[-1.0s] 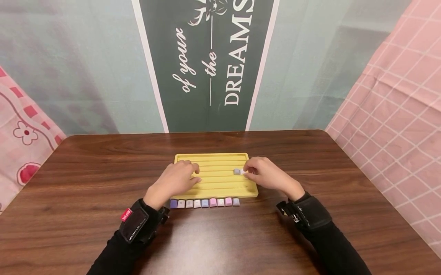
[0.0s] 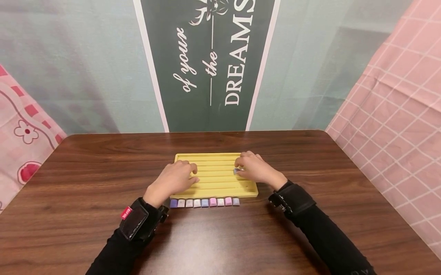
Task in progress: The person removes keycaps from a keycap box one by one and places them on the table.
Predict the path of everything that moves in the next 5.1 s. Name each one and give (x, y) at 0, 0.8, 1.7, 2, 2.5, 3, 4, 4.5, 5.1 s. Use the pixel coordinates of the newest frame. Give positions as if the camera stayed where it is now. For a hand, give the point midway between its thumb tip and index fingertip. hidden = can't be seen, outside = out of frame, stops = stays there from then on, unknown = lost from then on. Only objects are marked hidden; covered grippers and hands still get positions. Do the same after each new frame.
gray keycap: (236, 171) (236, 171) (240, 172) (241, 174) (242, 183) (243, 189) (242, 199) stops
left hand: (201, 179) (200, 181) (207, 183) (211, 185) (215, 190) (219, 194) (222, 201) stops
right hand: (239, 172) (240, 175) (244, 176) (245, 179) (247, 189) (249, 195) (248, 203) stops

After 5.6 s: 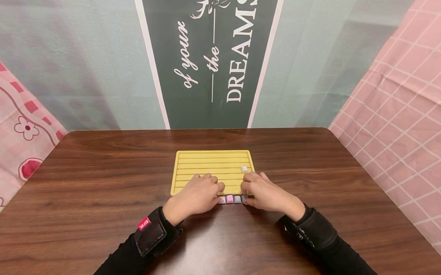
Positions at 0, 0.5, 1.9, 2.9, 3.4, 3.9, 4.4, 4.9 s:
left hand: (223, 202) (224, 202) (222, 197) (218, 192) (215, 191) (215, 191) (216, 192) (219, 195)
right hand: (249, 202) (250, 203) (252, 185) (251, 171) (248, 172) (249, 173) (249, 173) (252, 178)

